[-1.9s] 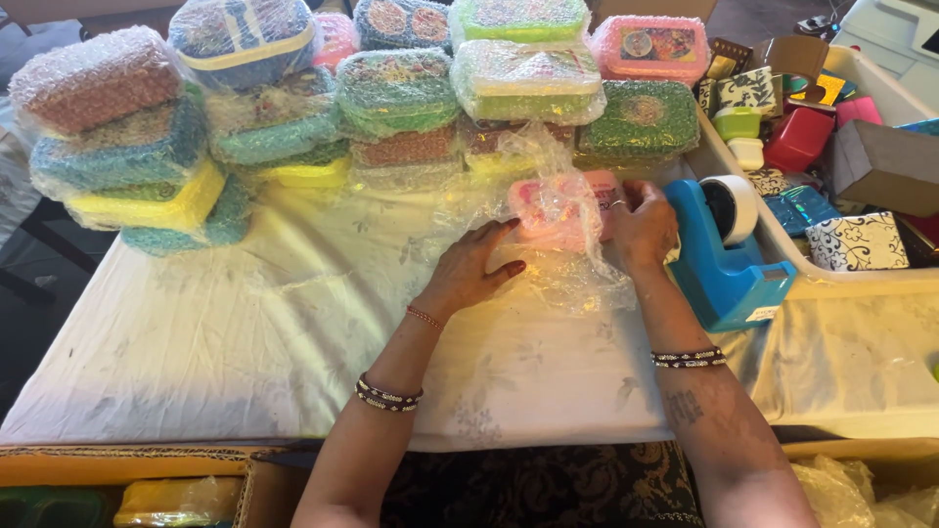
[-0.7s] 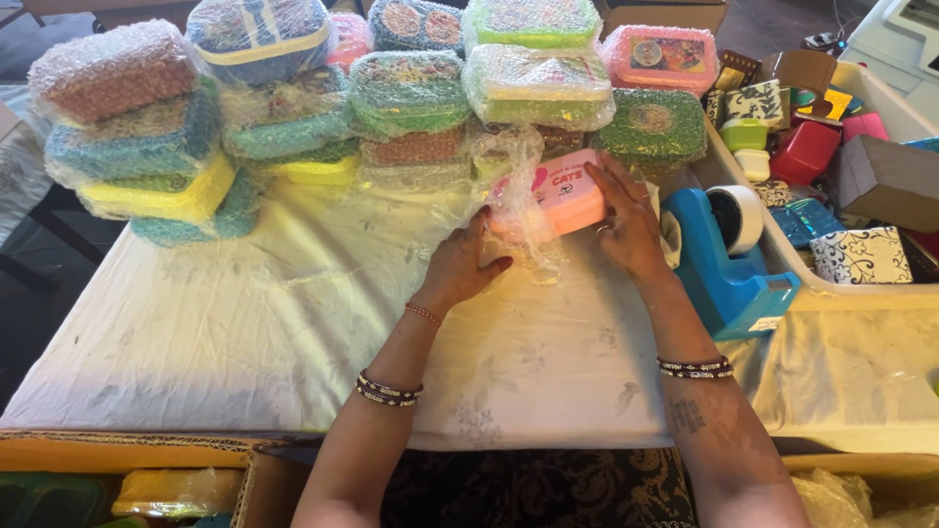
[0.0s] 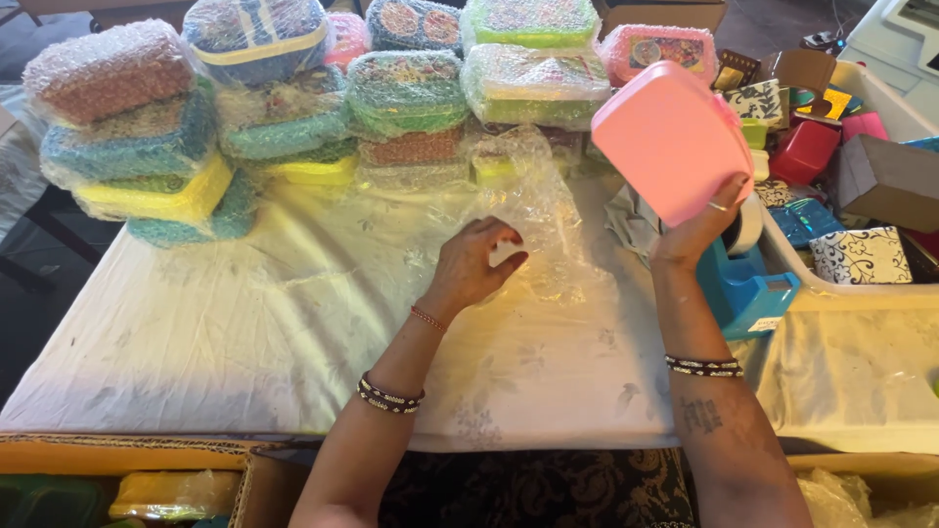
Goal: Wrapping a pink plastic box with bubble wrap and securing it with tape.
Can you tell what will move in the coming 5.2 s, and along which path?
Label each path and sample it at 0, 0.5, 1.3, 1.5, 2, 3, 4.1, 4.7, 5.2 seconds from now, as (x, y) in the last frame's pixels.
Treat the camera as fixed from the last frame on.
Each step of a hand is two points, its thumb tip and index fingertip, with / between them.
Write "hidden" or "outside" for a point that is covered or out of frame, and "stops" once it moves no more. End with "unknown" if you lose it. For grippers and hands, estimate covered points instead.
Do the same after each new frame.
pink plastic box: (671, 142) (557, 199) (529, 232) (525, 235) (537, 240) (541, 232) (521, 246) (504, 248) (503, 249)
clear bubble wrap sheet: (537, 217) (555, 263) (548, 284) (548, 284) (556, 282) (558, 280) (562, 276) stops
left hand: (525, 262)/(516, 245) (524, 286)/(523, 282) (519, 260)/(545, 262) (493, 223)/(505, 215) (519, 255)/(508, 228) (516, 254)/(507, 227) (524, 250)/(514, 216) (536, 269)/(515, 225) (535, 268)/(514, 225)
right hand: (741, 180)/(736, 156) (624, 178)/(610, 172) (574, 199)/(573, 204) (566, 209)/(565, 223) (605, 216)/(607, 204) (601, 222)/(603, 215) (578, 236)/(572, 220) (582, 237)/(576, 225) (584, 226)/(581, 221)

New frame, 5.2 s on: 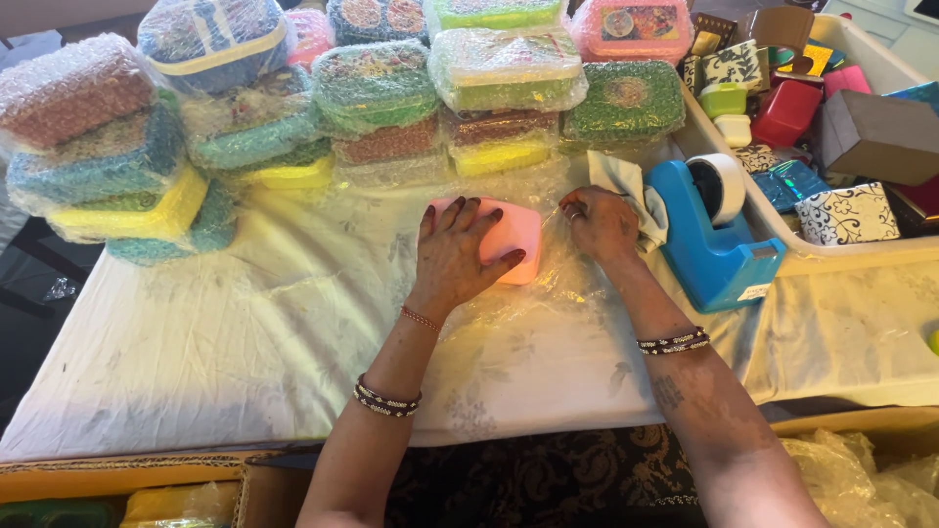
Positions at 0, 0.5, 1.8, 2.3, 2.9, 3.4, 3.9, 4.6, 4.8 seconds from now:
pink plastic box: (486, 241) (468, 241) (423, 230) stops
left hand: (519, 257)/(495, 214) (493, 249)/(491, 202) (552, 286)/(546, 239) (547, 286)/(546, 257) (528, 277)/(531, 271) (546, 285)/(548, 250) (541, 287)/(534, 278) (532, 278)/(528, 271) (530, 277)/(527, 268)
right hand: (568, 210)/(565, 205) (546, 229)/(539, 221) (558, 234)/(552, 211) (552, 228)/(549, 215) (557, 215)/(554, 215) (554, 221)/(547, 214) (563, 218)/(560, 212) (562, 231)/(546, 221) (561, 236)/(547, 225)

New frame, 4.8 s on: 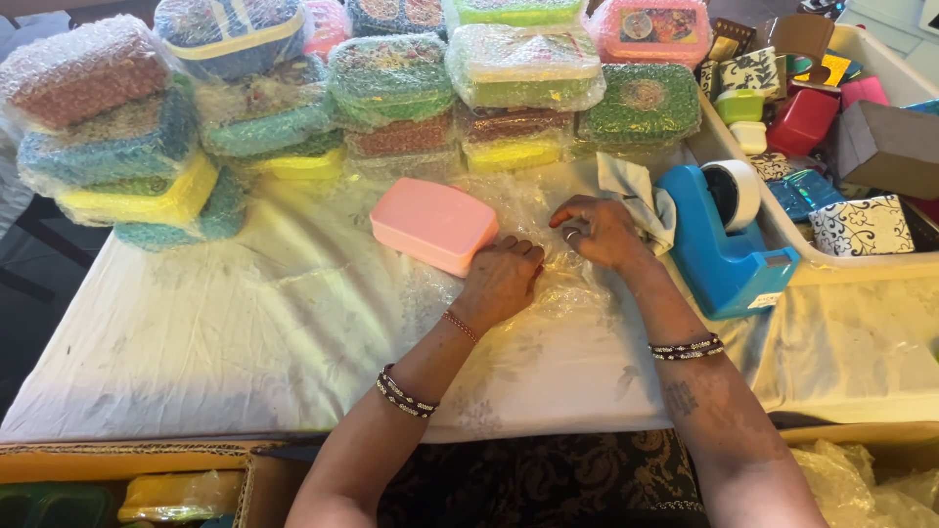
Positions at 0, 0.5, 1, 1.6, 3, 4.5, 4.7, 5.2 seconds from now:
pink plastic box: (433, 224) (433, 224) (433, 224) (433, 224) (433, 224) (575, 170) (568, 174) (577, 182)
clear bubble wrap sheet: (544, 252) (548, 252) (550, 248) (552, 247) (522, 254) (522, 254) (522, 254) (514, 247)
left hand: (537, 274)/(533, 266) (534, 277)/(532, 268) (536, 273)/(531, 266) (539, 274)/(534, 267) (530, 236)/(532, 226) (491, 241)/(469, 189) (424, 222)/(426, 181) (507, 258)/(498, 246)
right hand: (569, 235)/(555, 223) (561, 231)/(560, 224) (585, 204)/(576, 211) (600, 184)/(596, 184) (570, 184)/(585, 163) (629, 161)/(643, 150) (623, 164)/(637, 151) (623, 166)/(643, 153)

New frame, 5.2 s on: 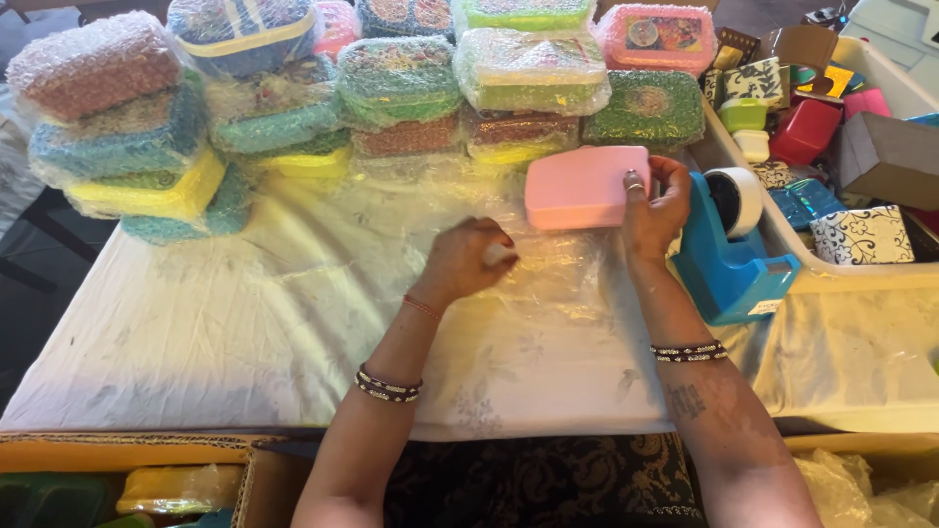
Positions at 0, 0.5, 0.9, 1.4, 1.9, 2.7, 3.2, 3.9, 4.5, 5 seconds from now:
pink plastic box: (587, 188) (544, 208) (535, 222) (517, 232) (516, 244) (522, 245) (521, 240) (509, 235) stops
clear bubble wrap sheet: (525, 249) (529, 257) (529, 262) (514, 258) (518, 271) (543, 255) (535, 234) (516, 228) stops
left hand: (515, 261)/(506, 250) (555, 333)/(549, 305) (534, 327)/(548, 314) (546, 345)/(546, 314) (545, 340)/(546, 322) (534, 235)/(529, 233) (513, 207)/(509, 202) (498, 266)/(500, 226) (471, 219)/(464, 212) (512, 251)/(511, 218)
right hand: (632, 174)/(653, 161) (594, 188)/(608, 171) (577, 206)/(586, 182) (560, 215)/(560, 195) (557, 228)/(551, 203) (560, 232)/(543, 210) (560, 231)/(544, 208) (528, 252)/(523, 234) stops

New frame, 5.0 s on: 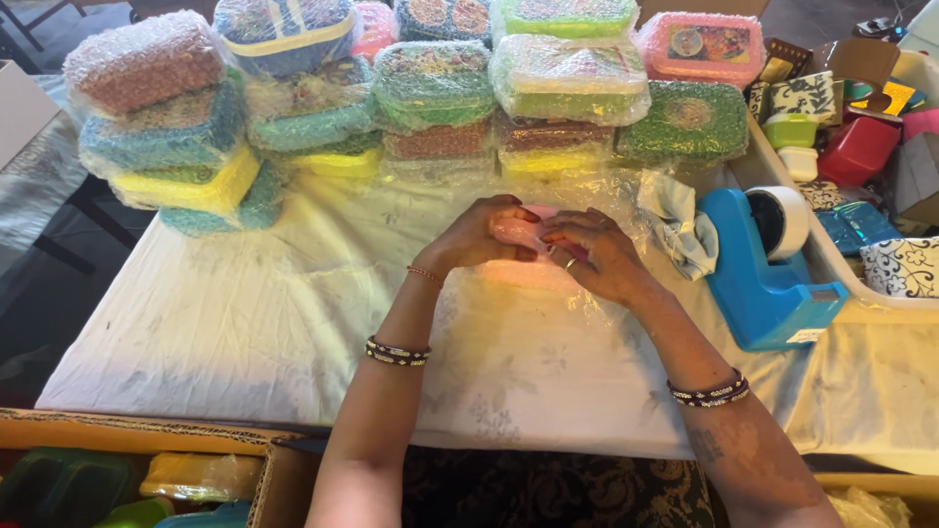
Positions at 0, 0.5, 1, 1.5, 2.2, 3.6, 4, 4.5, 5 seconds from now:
pink plastic box: (531, 246) (537, 247) (540, 248) (533, 249) (544, 252) (552, 255) stops
left hand: (534, 260)/(534, 225) (529, 254)/(528, 225) (530, 244)/(529, 224) (528, 242)/(522, 213) (530, 203)/(527, 176) (560, 253)/(542, 236) (558, 248)/(543, 227) (547, 251)/(568, 234) (546, 252)/(565, 235)
right hand: (554, 261)/(547, 241) (593, 262)/(581, 234) (650, 201)/(649, 189) (549, 253)/(551, 214) (562, 246)/(573, 212) (600, 229)/(603, 173) (600, 224)/(597, 221) (594, 248)/(589, 241) (663, 184)/(661, 170)

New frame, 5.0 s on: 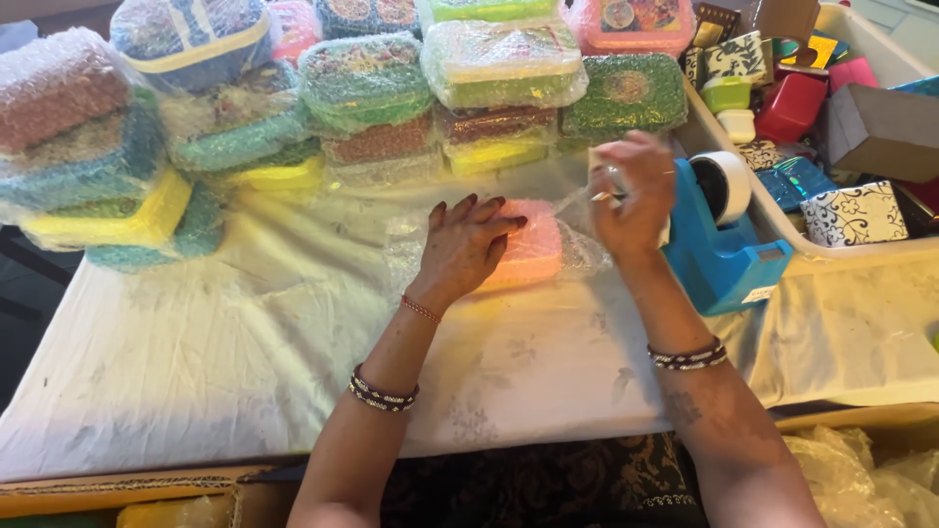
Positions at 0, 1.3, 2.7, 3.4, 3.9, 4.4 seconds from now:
left hand: (502, 243)/(519, 224) (484, 237)/(481, 211) (493, 253)/(488, 230) stops
right hand: (605, 163)/(602, 150) (530, 239)/(532, 225) (508, 255)/(502, 217) (689, 194)/(695, 188) (740, 223)/(762, 230) (745, 223)/(759, 235)

